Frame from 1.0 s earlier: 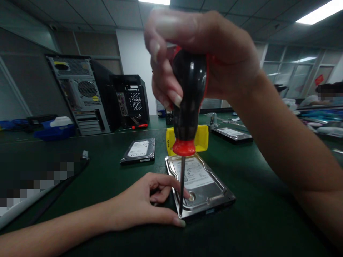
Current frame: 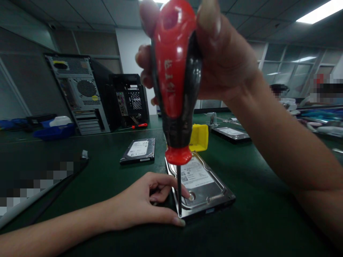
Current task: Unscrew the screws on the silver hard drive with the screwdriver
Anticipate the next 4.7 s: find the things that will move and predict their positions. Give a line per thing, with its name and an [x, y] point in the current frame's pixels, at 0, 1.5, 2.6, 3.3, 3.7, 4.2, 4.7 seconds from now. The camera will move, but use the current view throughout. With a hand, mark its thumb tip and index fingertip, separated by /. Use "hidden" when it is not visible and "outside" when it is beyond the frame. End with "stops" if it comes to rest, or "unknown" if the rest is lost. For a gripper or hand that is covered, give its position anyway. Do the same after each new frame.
red and black screwdriver: [177, 104] hidden [173, 108] [171, 109] [180, 111] [183, 111] [178, 107]

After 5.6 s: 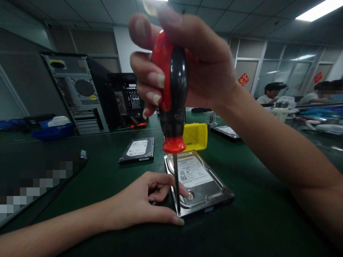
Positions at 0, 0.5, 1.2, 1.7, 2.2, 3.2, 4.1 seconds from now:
right hand: [164, 24]/[143, 45] [166, 20]/[149, 52] [155, 40]/[138, 45] [160, 35]/[145, 51] [167, 20]/[160, 60] [161, 31]/[135, 27] [154, 24]/[134, 50]

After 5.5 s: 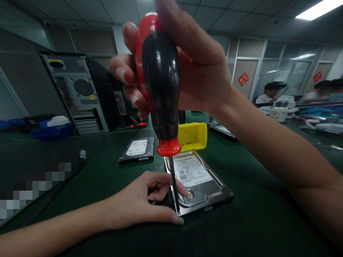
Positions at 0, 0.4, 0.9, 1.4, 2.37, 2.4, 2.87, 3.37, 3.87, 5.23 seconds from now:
red and black screwdriver: [163, 106] [162, 108] [179, 112] [181, 108] [179, 103] [179, 103] [182, 100] [183, 99] [183, 99] [176, 106]

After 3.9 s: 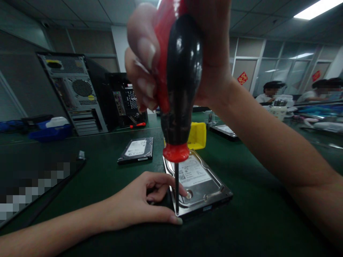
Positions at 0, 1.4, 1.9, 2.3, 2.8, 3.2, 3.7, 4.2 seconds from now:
red and black screwdriver: [177, 101] [170, 108] [171, 105] [168, 106] [164, 108] [163, 107] [162, 105] [167, 102]
left hand: [182, 225]/[182, 198] [183, 225]/[182, 200] [183, 223]/[181, 203] [187, 228]/[183, 206] stops

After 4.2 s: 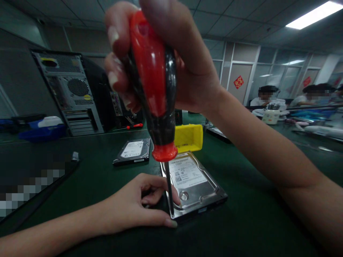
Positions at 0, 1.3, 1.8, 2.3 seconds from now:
red and black screwdriver: [159, 106] [169, 102] [167, 105] [166, 108]

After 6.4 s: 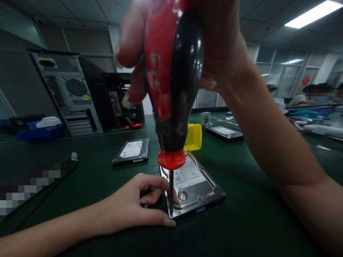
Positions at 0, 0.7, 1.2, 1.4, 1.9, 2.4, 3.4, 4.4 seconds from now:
red and black screwdriver: hidden [175, 104] [172, 106] [174, 106] [175, 105] [174, 106] [168, 110] [172, 109]

